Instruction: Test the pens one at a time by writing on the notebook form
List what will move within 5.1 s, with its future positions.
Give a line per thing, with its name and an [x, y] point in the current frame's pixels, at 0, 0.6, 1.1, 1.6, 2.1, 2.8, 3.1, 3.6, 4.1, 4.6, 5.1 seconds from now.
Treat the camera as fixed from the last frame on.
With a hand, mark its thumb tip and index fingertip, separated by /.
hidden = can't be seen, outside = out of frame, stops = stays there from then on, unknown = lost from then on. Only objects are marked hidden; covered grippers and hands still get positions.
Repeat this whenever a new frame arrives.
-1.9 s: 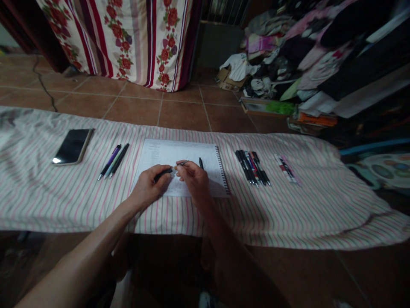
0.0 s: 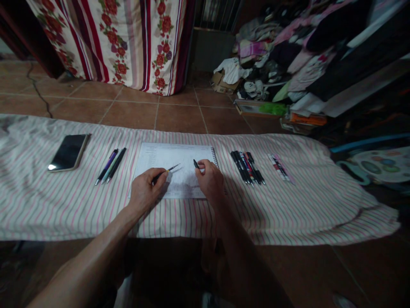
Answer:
black pen barrel: [158, 178] [162, 179] [168, 180] [169, 180] [170, 181] [171, 181] [171, 180] [172, 178] [172, 176] stops
thin ink refill: [174, 167] [177, 169] [185, 171] [186, 170] [186, 171] [185, 172] [184, 172] hidden hidden hidden hidden
left hand: [166, 174]/[167, 174] [170, 175]/[171, 174] [177, 176]/[177, 176] stops
right hand: [198, 169]/[197, 164] [196, 162]/[194, 159] [200, 162]/[201, 159] [200, 161]/[200, 159] [200, 162]/[201, 160] [198, 163]/[198, 161] [194, 165]/[195, 161] [190, 166]/[190, 164] [186, 167]/[187, 164] stops

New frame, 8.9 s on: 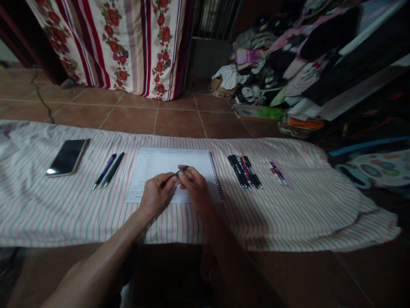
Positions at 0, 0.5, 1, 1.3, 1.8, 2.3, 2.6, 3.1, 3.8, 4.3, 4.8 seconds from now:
black pen barrel: [170, 179] [172, 181] [180, 181] [181, 180] [182, 182] [183, 183] [183, 184] [183, 184] [181, 183] [181, 184] [183, 186]
black pen tip section: [183, 170] [186, 172] [193, 173] [193, 173] [195, 176] [194, 178] [194, 179] [193, 181] [192, 178] [192, 180] [194, 184]
left hand: [176, 178]/[178, 177] [178, 180]/[181, 178] [186, 181]/[187, 176] [186, 181]/[187, 179] [186, 183]/[188, 181] [186, 185]/[188, 183] [186, 187]/[188, 181] [186, 187]/[189, 185] [182, 186]/[184, 187] [180, 187]/[183, 187] [184, 190]/[187, 186]
right hand: [179, 171]/[178, 167] [181, 174]/[179, 173] [187, 174]/[188, 179] [194, 173]/[192, 166] [194, 176]/[191, 173] [193, 176]/[191, 176] [192, 176]/[194, 182] [193, 175]/[192, 178] [191, 180]/[189, 178] [189, 178]/[189, 182] [189, 176]/[196, 189]

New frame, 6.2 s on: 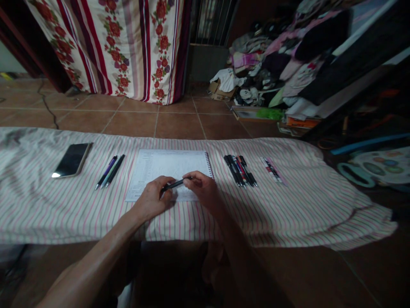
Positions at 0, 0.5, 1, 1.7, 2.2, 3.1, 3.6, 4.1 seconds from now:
black pen barrel: [175, 184] [176, 184] [175, 184] [177, 184] [177, 182] [181, 181] [182, 182] [183, 184]
left hand: [170, 190]/[176, 183] [169, 191]/[177, 190] [168, 190]/[176, 188] [170, 190]/[178, 188] [174, 187]/[179, 191] [178, 187]/[182, 191] [181, 187]/[185, 190] [184, 187]/[187, 190]

